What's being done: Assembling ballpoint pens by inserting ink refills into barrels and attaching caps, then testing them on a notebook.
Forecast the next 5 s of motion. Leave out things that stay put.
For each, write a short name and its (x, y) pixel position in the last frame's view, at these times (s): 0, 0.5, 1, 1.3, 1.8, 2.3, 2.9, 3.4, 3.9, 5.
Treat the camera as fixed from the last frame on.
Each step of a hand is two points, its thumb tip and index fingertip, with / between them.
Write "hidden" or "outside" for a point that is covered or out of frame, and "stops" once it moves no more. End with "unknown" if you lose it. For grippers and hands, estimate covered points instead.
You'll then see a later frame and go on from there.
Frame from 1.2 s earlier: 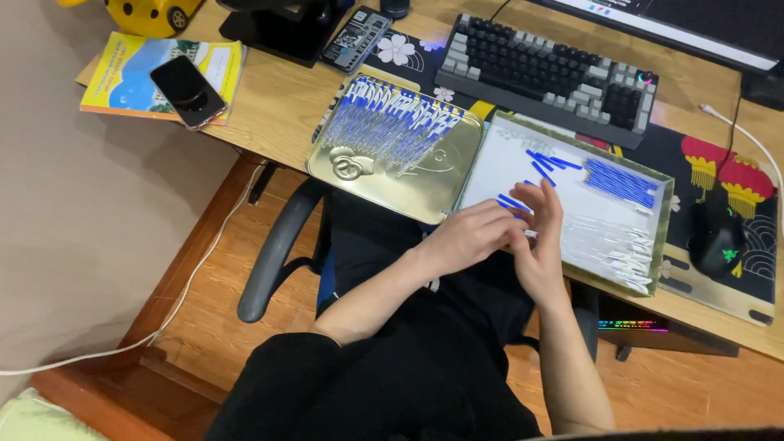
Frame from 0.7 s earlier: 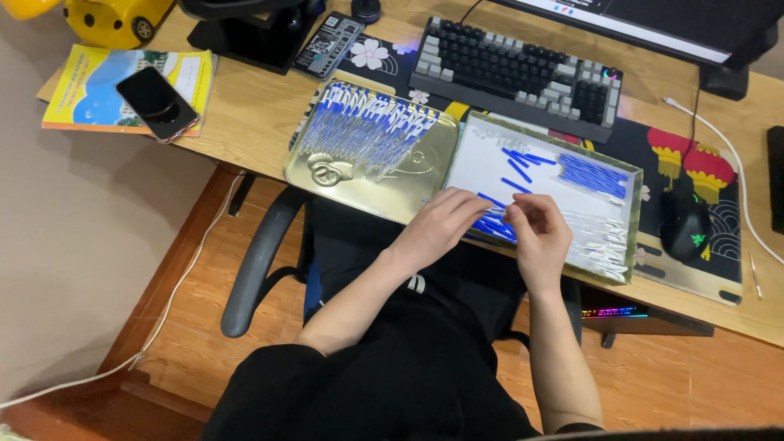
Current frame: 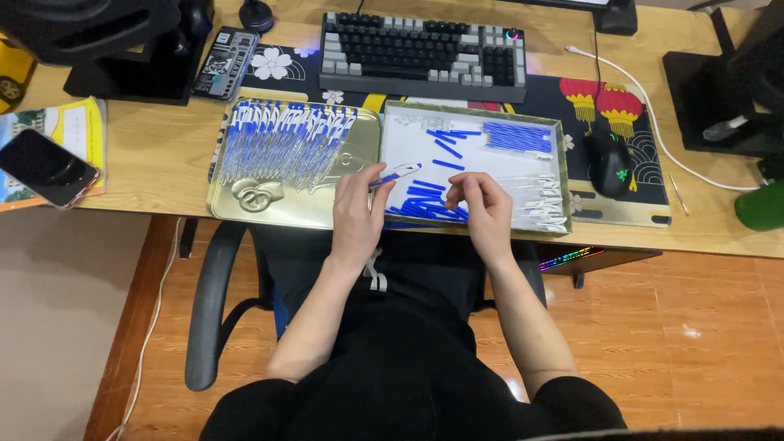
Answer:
assembled blue and white pen: (390, 178) (393, 189) (414, 187) (439, 205) (442, 207) (404, 184) (420, 191) (342, 150) (347, 140) hidden
left hand: (393, 184)/(385, 167) (401, 192)/(393, 171) (420, 196)/(419, 185) (436, 206)/(437, 197) (439, 209)/(440, 198) (404, 189)/(401, 178) (420, 198)/(417, 184) (352, 157)/(341, 148) (367, 156)/(358, 150) (381, 193)/(384, 187)
right hand: (473, 176)/(453, 179) (468, 176)/(450, 179) (512, 180)/(520, 130) (480, 190)/(482, 137) (470, 195)/(480, 139) (495, 181)/(498, 139) (498, 185)/(499, 141) (521, 170)/(536, 132) (525, 142)/(521, 145) (410, 178)/(407, 173)

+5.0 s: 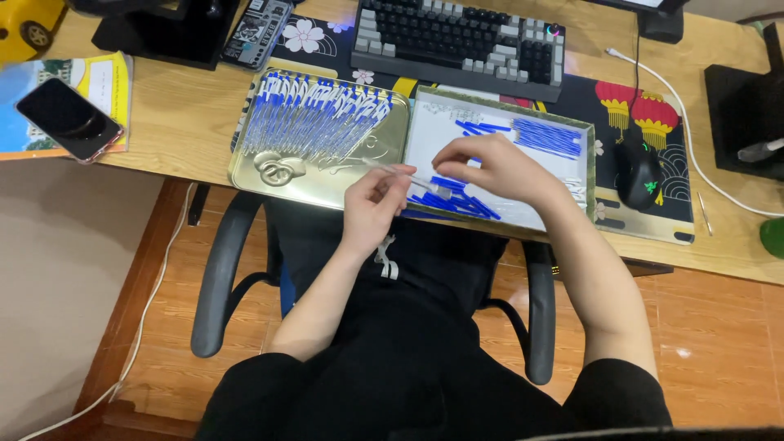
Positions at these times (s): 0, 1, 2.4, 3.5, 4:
clear pen barrel with white clip: (410, 179) (449, 223) (446, 211) (446, 205) (437, 201)
left hand: (408, 180)/(412, 174) (445, 227)/(462, 212) (436, 219)/(450, 201) (434, 214)/(446, 199) (428, 208)/(434, 193)
right hand: (440, 169)/(437, 163) (479, 116)/(475, 117) (483, 198)/(486, 190) (470, 201)/(470, 192) (458, 199)/(455, 185)

